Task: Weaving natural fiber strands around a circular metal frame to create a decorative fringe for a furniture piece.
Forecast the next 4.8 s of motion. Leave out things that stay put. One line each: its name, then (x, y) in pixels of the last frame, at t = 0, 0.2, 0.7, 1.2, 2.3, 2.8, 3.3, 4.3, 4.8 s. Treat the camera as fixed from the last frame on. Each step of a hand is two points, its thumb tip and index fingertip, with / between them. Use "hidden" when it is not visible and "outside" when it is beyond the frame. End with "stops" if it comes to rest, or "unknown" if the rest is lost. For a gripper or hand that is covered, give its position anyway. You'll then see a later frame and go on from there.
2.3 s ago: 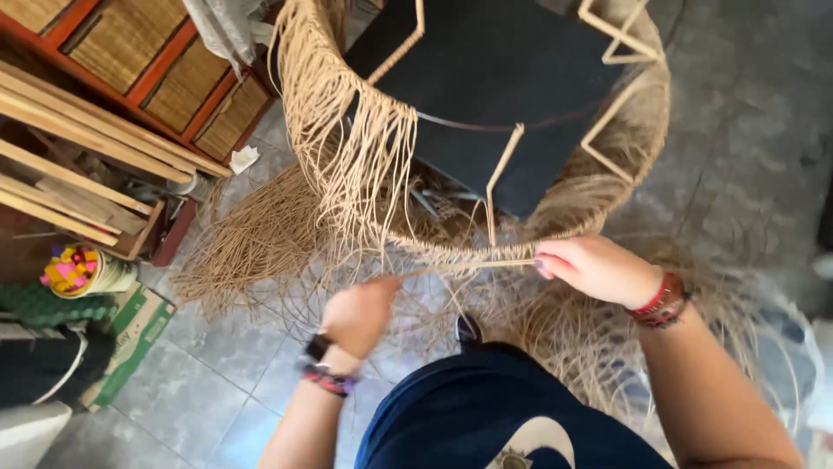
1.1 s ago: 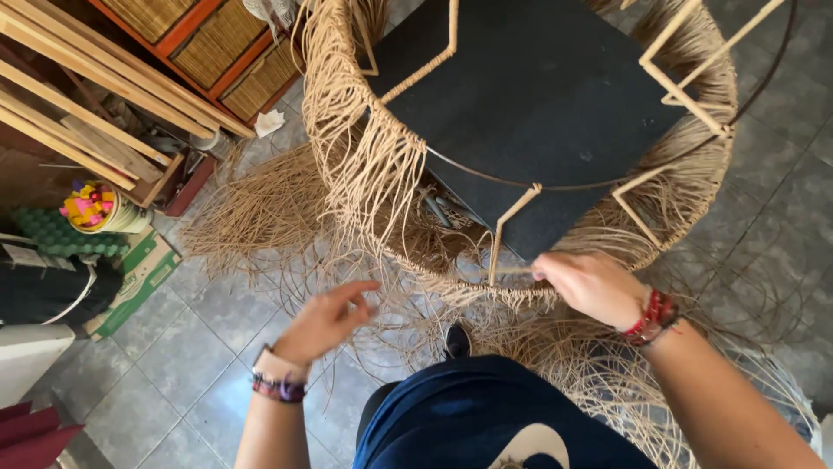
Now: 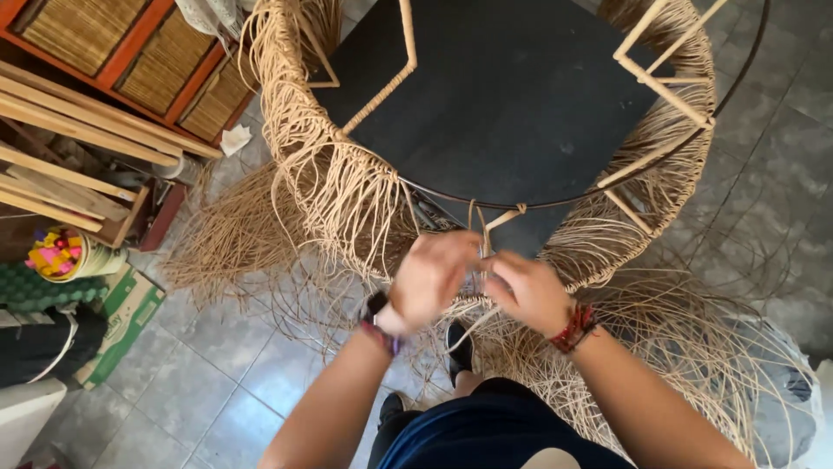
tan fiber strand: (479, 232) (487, 223) (472, 246) (465, 249) (467, 244) (457, 240) (460, 244) (481, 231) (479, 222)
left hand: (465, 266)/(474, 262) (478, 214)/(478, 213) (471, 292)/(471, 298) (496, 325)/(499, 328) (481, 339)/(478, 344) (460, 350)/(467, 364) (476, 342)/(480, 351) (479, 243)/(477, 234) (464, 165)/(471, 166)
right hand: (483, 281)/(481, 268) (497, 246)/(494, 233) (481, 252)/(480, 254) (469, 248)/(469, 251) (471, 248)/(469, 252) (467, 253)/(463, 253) (471, 252)/(468, 254) (490, 251)/(480, 251) (491, 256)/(477, 258)

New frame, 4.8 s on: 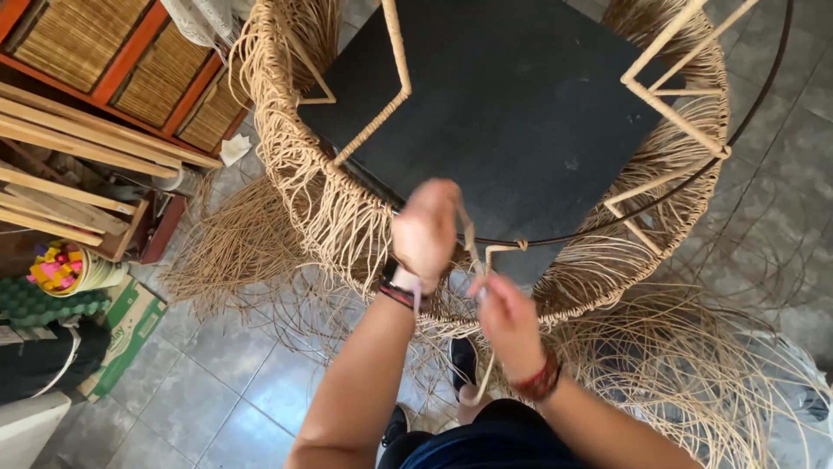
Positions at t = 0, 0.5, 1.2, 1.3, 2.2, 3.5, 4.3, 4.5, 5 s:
tan fiber strand: (474, 255) (462, 247) (468, 274) (469, 272) (305, 308) hidden hidden hidden hidden
left hand: (456, 197)/(465, 199) (442, 170)/(444, 174) (451, 312)/(471, 327) (452, 303)/(467, 325) (253, 405)/(240, 384) outside outside outside outside
right hand: (487, 289)/(472, 291) (479, 321)/(466, 324) (472, 342)/(465, 344) (491, 315)/(490, 314) (405, 202)/(414, 213) outside outside outside outside

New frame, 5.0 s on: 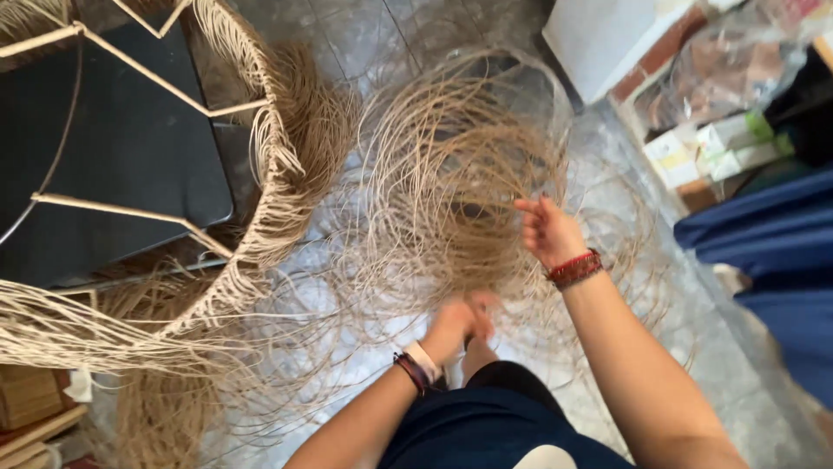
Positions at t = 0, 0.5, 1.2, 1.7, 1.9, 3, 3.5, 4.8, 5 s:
tan fiber strand: (508, 254) (477, 376) (555, 449) (591, 428) (583, 391) (603, 351) (508, 313) (592, 351) (598, 371)
left hand: (482, 316)/(486, 327) (486, 412)/(493, 431) outside (564, 428)/(587, 438) (581, 436)/(570, 426) (542, 377)/(558, 357) (536, 345)/(560, 338) (616, 429)/(628, 432) (602, 437)/(598, 398)
right hand: (540, 200)/(514, 212) (525, 352)/(481, 360) (549, 344)/(518, 337) (587, 378)/(551, 393) (588, 372)/(573, 382) (610, 382)/(587, 381) (590, 425)/(586, 423) (598, 372)/(583, 382) (600, 384)/(586, 402)

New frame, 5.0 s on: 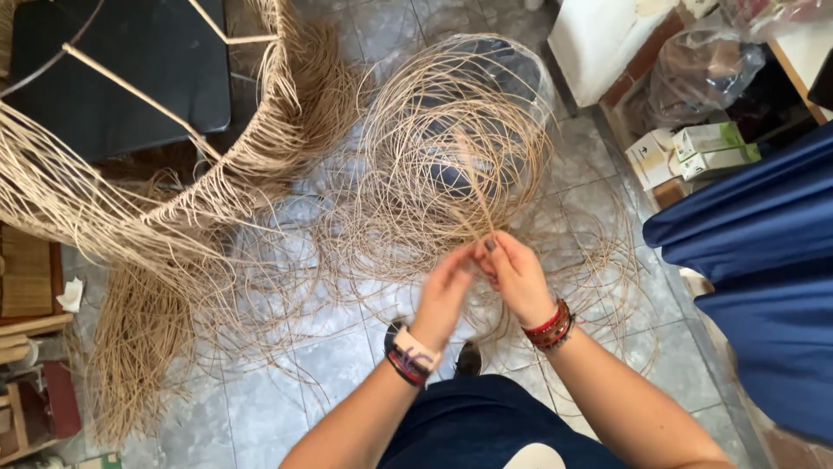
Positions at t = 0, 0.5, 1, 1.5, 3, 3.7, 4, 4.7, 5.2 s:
tan fiber strand: (489, 228) (493, 244) (488, 261) (513, 292) (189, 290) (113, 208) (123, 175) (96, 168) (74, 161)
left hand: (479, 275)/(484, 248) (480, 257)/(493, 233) (467, 234)/(493, 242) (491, 295)/(491, 284) (190, 303)/(161, 266) (104, 260)/(98, 267) (122, 192)/(110, 185) (10, 234)/(17, 223) outside/(6, 218)
right hand: (489, 240)/(477, 256) (499, 265)/(488, 288) (525, 294)/(503, 293) (522, 289)/(523, 298) (192, 282)/(208, 283) (131, 155)/(147, 164) (128, 160)/(127, 170) (179, 103)/(176, 118) (149, 89)/(140, 104)

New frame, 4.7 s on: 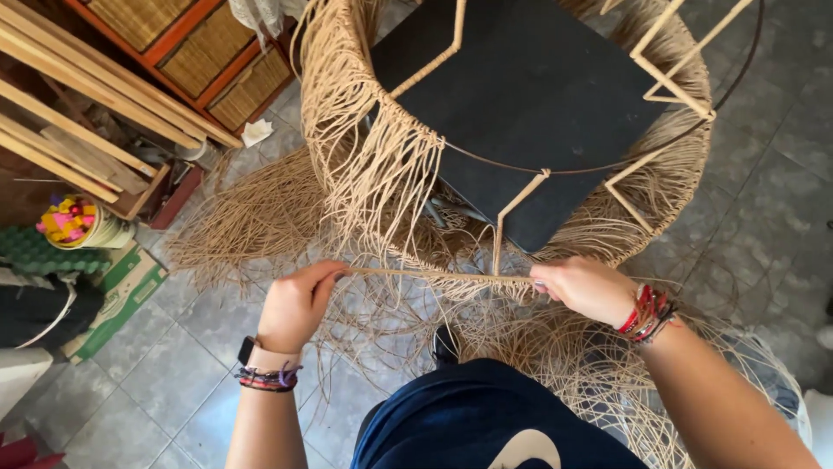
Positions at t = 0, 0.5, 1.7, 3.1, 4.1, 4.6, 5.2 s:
tan fiber strand: (440, 275) (435, 261) (505, 211) (496, 216) (488, 215) stops
left hand: (334, 277)/(347, 271) (331, 264)/(344, 259) (487, 259)/(491, 255) (508, 285)/(512, 293) (492, 282)/(493, 301) (477, 268)/(495, 271) (490, 277)/(487, 288)
right hand: (552, 284)/(531, 282) (552, 265)/(527, 256) (509, 229)/(493, 217) (496, 215)/(495, 216) (489, 213)/(488, 217) stops

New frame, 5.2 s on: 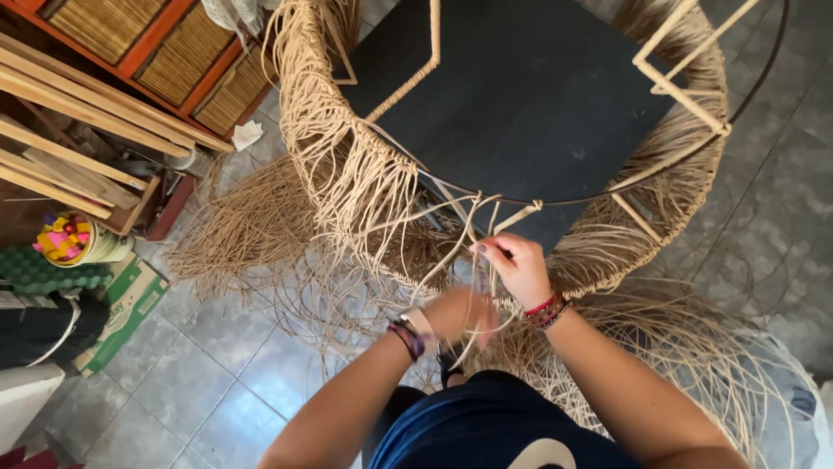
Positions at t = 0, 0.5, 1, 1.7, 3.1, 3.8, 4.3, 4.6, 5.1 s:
tan fiber strand: (482, 245) (482, 243) (486, 243) (504, 225) (493, 241) (382, 223) hidden hidden hidden
left hand: (487, 310)/(485, 322) (477, 296)/(488, 301) (489, 294)/(478, 293) (500, 177)/(499, 181) (484, 272)/(492, 290) (353, 285)/(352, 259) (380, 338)/(386, 322) outside/(519, 466) outside
right hand: (480, 246)/(478, 247) (484, 246)/(481, 247) (486, 251)/(483, 255) (514, 252)/(500, 249) (516, 221)/(516, 206) (426, 183)/(424, 172) (476, 359)/(487, 326) outside/(524, 463) outside

